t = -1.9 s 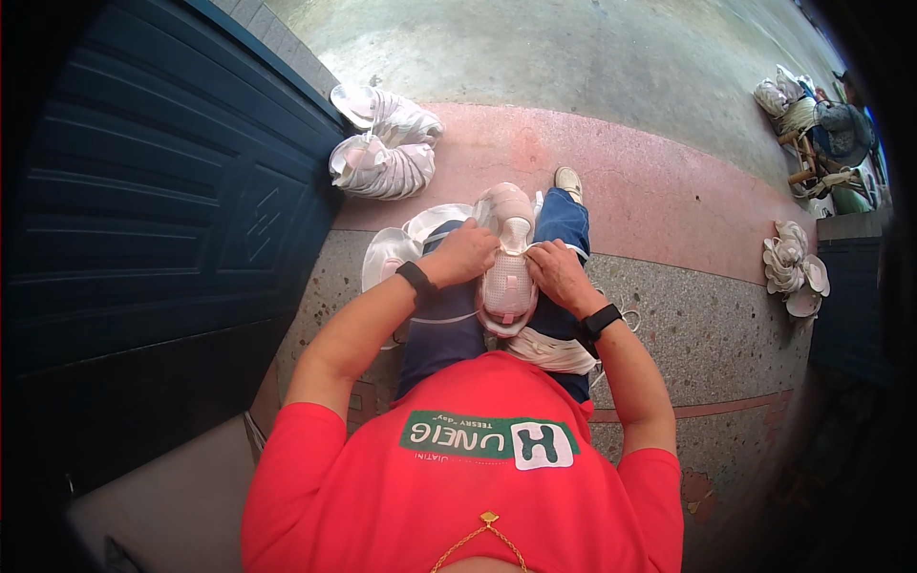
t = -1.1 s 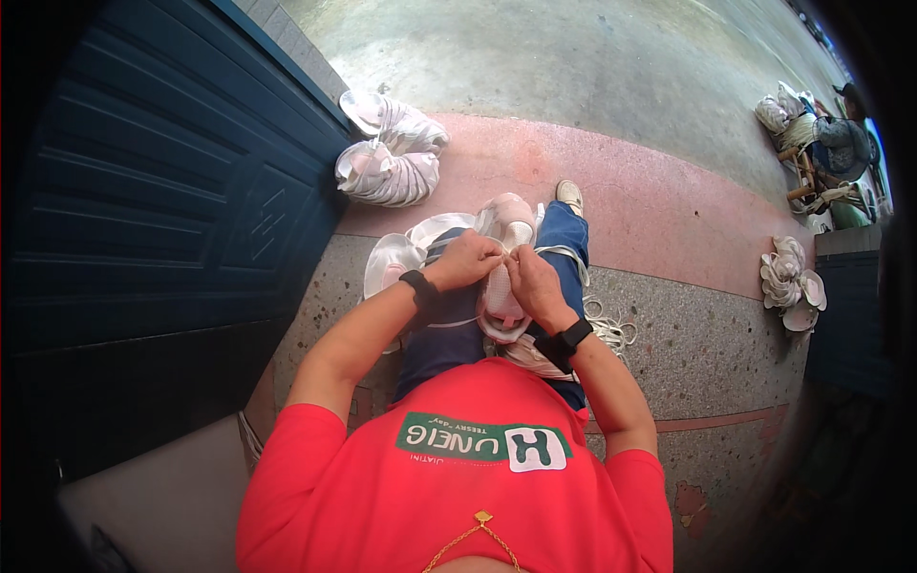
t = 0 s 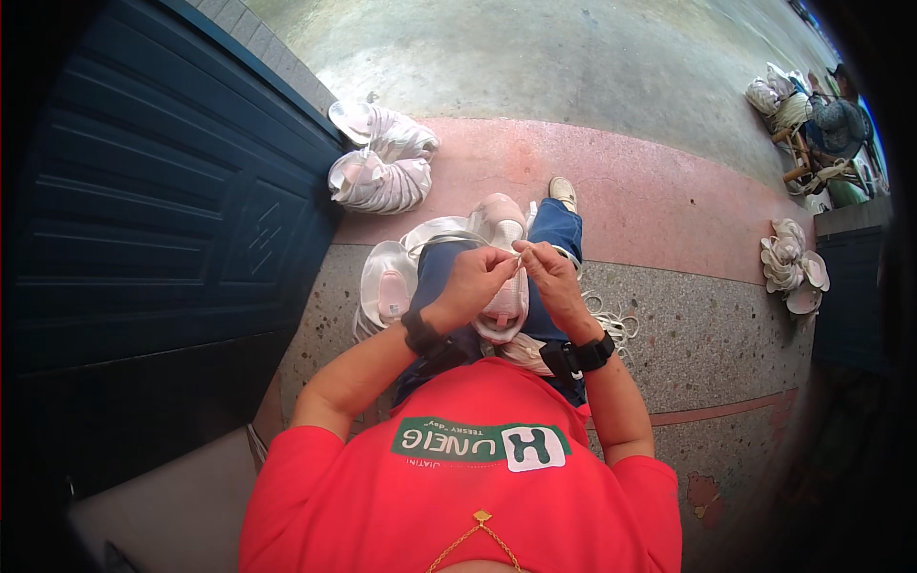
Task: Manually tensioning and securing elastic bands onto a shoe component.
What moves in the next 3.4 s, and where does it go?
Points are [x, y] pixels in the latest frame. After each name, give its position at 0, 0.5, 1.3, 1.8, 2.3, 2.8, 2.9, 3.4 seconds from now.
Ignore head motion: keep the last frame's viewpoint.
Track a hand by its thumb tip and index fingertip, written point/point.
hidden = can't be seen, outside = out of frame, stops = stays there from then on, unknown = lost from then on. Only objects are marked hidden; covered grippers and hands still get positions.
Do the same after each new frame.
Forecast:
white shoelace: [517, 255] [512, 254] [645, 206] [636, 239] [626, 271] [500, 253] [500, 253] [506, 266]
left hand: [515, 265]/[514, 266] [469, 223]/[476, 210] [531, 257]/[539, 245] [502, 227]/[508, 223] [491, 257]/[490, 258] [493, 252]/[492, 255] stops
right hand: [522, 258]/[513, 249] [557, 202]/[537, 200] unknown

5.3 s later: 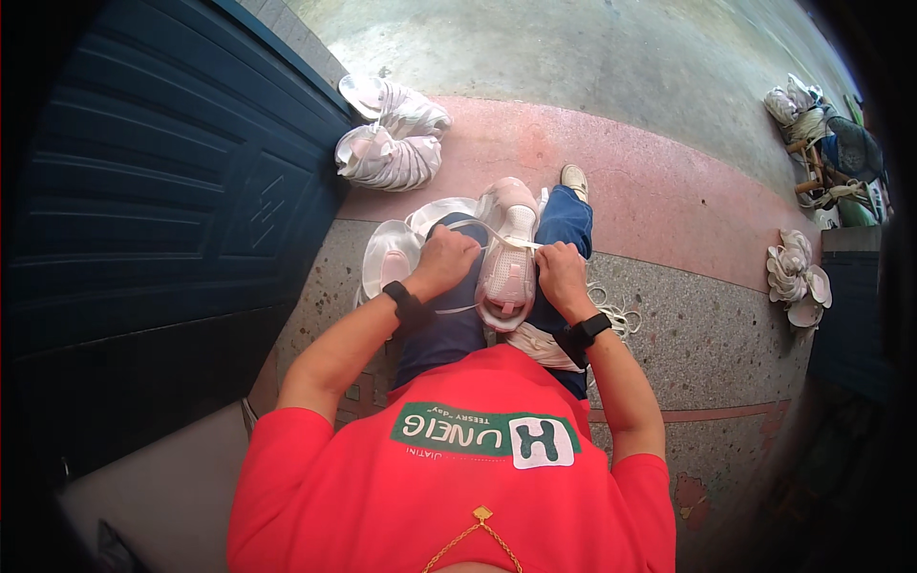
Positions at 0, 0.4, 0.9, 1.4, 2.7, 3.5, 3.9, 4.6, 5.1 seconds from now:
pink and white shoe upper: [509, 255] [509, 255] [509, 255] [511, 255] [512, 258] [517, 257] [512, 257] [507, 256] [506, 275]
white shoelace: [516, 244] [516, 242] [519, 242] [520, 246] [531, 249] [547, 231] [605, 273] [507, 242] [573, 232]
left hand: [478, 249]/[474, 251] [487, 245]/[482, 247] [498, 253]/[491, 247] [499, 250]/[496, 245] [512, 249]/[512, 245] [543, 233]/[543, 229] [512, 242]/[510, 240] [488, 239]/[494, 230] [486, 234]/[488, 226]

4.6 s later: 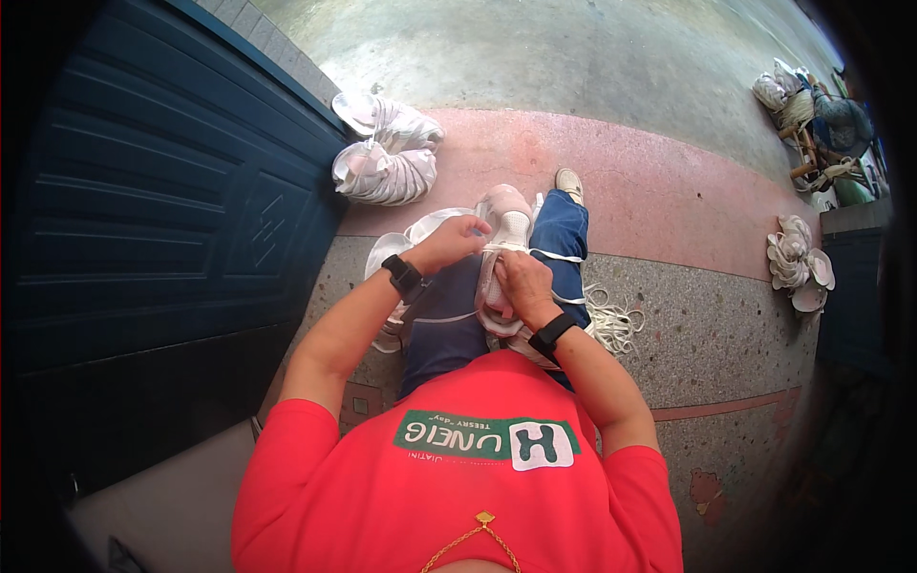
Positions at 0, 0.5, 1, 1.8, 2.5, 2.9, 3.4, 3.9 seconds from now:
white shoelace: [503, 248] [565, 232] [637, 187] [512, 259] [515, 259] [514, 258] [514, 255] [526, 258]
left hand: [485, 246]/[490, 237] [482, 241]/[484, 233] [524, 254]/[531, 260] [486, 268]/[485, 270] [487, 265]/[488, 265] [493, 276]/[487, 265] [492, 277]/[493, 272] [523, 240]/[525, 238]
right hand: [500, 265]/[505, 264] [702, 194]/[709, 229] unknown

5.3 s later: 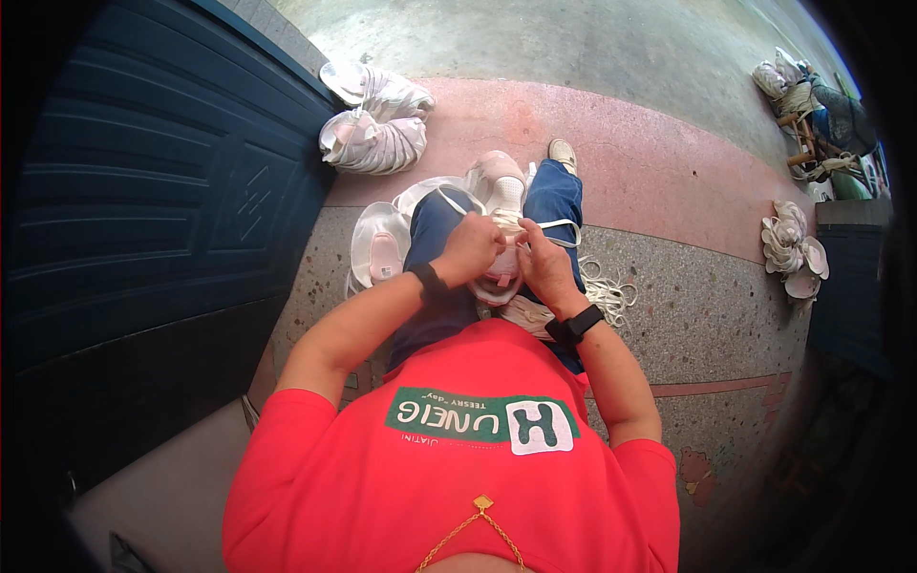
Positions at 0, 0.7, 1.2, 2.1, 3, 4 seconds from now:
white shoelace: [509, 223] [510, 222] [511, 224] [520, 218] [502, 216] [523, 235]
left hand: [500, 249]/[499, 248] [501, 245]/[505, 225] [505, 241]/[502, 223] [547, 189]/[538, 201] [490, 236]/[494, 206] [485, 226]/[483, 221]
right hand: [521, 252]/[524, 222] [517, 247]/[516, 220] [516, 240]/[523, 220] [525, 249]/[520, 247] [508, 240]/[507, 230] [595, 228]/[574, 227]

